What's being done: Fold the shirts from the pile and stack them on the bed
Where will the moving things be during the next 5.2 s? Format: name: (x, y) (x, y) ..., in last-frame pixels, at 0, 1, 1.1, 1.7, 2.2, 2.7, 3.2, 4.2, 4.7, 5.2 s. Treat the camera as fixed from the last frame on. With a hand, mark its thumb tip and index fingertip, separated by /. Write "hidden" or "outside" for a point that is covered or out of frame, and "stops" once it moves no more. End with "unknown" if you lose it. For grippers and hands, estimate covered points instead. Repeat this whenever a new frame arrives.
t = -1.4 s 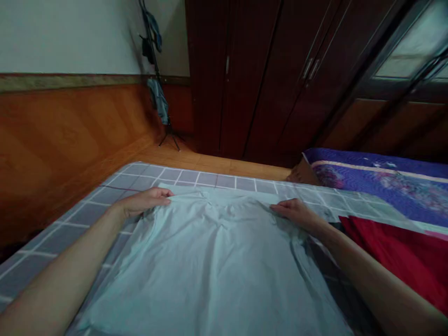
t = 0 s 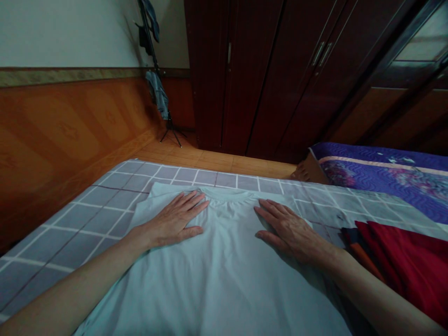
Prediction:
pale blue T-shirt: (217, 252) (217, 252) (217, 252) (217, 252) (214, 257) (212, 257) (222, 263) stops
left hand: (200, 231)/(207, 204) (233, 239)/(236, 213) (244, 250)/(245, 222) outside/(310, 294) outside/(315, 307) outside outside outside outside outside
right hand: (259, 231)/(255, 208) (272, 237)/(265, 208) (276, 228)/(268, 208) (300, 220)/(309, 216) (299, 218)/(303, 221) (308, 221)/(302, 217) (308, 220)/(302, 215) (304, 217)/(300, 218) stops

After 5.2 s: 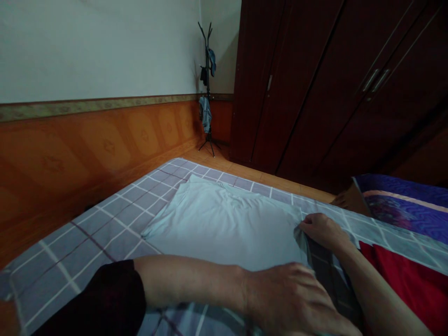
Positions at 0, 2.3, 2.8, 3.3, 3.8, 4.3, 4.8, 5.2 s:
pale blue T-shirt: (227, 229) (231, 237) (233, 239) (224, 230) stops
left hand: outside/(346, 329) (170, 216)/(175, 207) (172, 216)/(178, 201) (180, 231)/(190, 215) (215, 231)/(226, 214) (208, 205)/(211, 191) (229, 205)/(232, 192) (184, 227)/(194, 209)
right hand: (304, 224)/(303, 228) (300, 223)/(304, 230) (306, 211)/(315, 215) (218, 226)/(226, 208) (220, 244)/(230, 223) (254, 266)/(266, 244) (256, 267)/(267, 243) (277, 264)/(285, 249)

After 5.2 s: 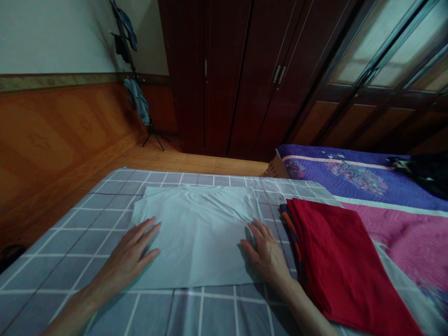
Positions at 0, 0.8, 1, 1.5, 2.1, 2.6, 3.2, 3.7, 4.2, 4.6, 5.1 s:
pale blue T-shirt: (197, 231) (194, 232) (193, 230) (161, 235) (158, 233) (159, 233) (209, 281) (215, 267) stops
left hand: (158, 250)/(162, 226) (121, 237)/(124, 226) (119, 236)/(122, 226) (108, 231)/(116, 224) (119, 236)/(119, 222) (125, 261)/(128, 233) (187, 252)/(194, 239) (186, 220)/(183, 222) (210, 243)/(212, 231) (219, 270)/(225, 240) (233, 277)/(241, 250)
right hand: (246, 240)/(249, 225) (262, 249)/(267, 248) (265, 253)/(265, 247) (159, 216)/(160, 206) (167, 253)/(170, 236) (188, 257)/(190, 232) (252, 292)/(243, 274) outside outside/(201, 317) outside/(202, 316) outside/(201, 311)

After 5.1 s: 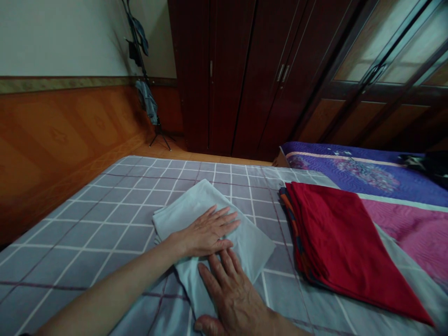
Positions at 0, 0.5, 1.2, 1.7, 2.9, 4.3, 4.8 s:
pale blue T-shirt: (214, 238) (214, 238) (214, 238) (214, 238) (210, 246) (219, 243) (330, 253)
left hand: (230, 243)/(238, 222) (230, 228)/(234, 207) (221, 208)/(218, 187) (194, 220)/(197, 201) (171, 222)/(172, 220) (180, 211)/(182, 200) unknown
right hand: (201, 333)/(199, 268) (201, 329)/(200, 267) (203, 334)/(199, 266) (202, 334)/(199, 267) (260, 243)/(260, 247) (271, 237)/(267, 235) outside

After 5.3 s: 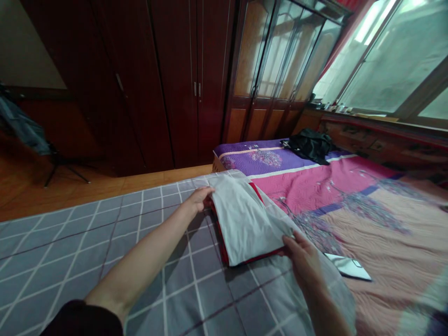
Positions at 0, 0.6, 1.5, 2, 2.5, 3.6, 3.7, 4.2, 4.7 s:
left hand: (218, 189)/(217, 186) (226, 210)/(219, 204) (231, 227)/(218, 211) (229, 226)/(219, 211) (228, 226)/(220, 211) (231, 252)/(240, 239) (231, 253)/(241, 241) (238, 219)/(243, 211) (244, 208)/(243, 196)
right hand: (281, 236)/(284, 234) (280, 239)/(283, 238) (248, 180)/(249, 181) (241, 182)/(241, 187) (252, 181)/(253, 184) (283, 234)/(281, 233) (284, 234)/(281, 234) (256, 223)/(260, 210) (244, 228)/(255, 213)

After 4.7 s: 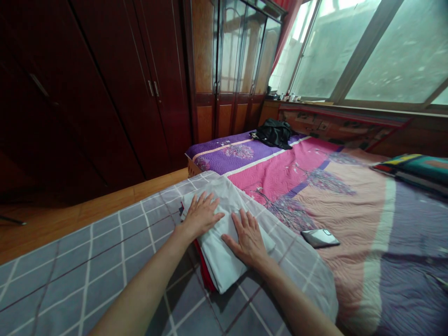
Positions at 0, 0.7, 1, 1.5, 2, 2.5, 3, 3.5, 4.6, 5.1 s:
pale blue T-shirt: (225, 231) (225, 231) (225, 231) (225, 231) (225, 231) (225, 231) (225, 231) (226, 226) (225, 225) (58, 245)
red-topped stack of folded shirts: (220, 243) (220, 243) (220, 243) (220, 243) (220, 243) (220, 243) (220, 243) (218, 238) (218, 238) (27, 216)
left hand: (220, 214)/(218, 200) (226, 209)/(220, 191) (220, 223)/(215, 202) (220, 232)/(213, 209) (220, 267)/(215, 231) (217, 268)/(215, 236) (217, 270)/(215, 237) (217, 270)/(214, 237) (92, 331)/(112, 289) unknown
right hand: (224, 236)/(233, 215) (222, 238)/(230, 216) (223, 237)/(230, 217) (219, 211)/(221, 197) (214, 208)/(218, 193) (208, 201)/(212, 189) (220, 197)/(226, 187) (233, 208)/(241, 215) (227, 210)/(226, 214) (0, 236)/(43, 207)

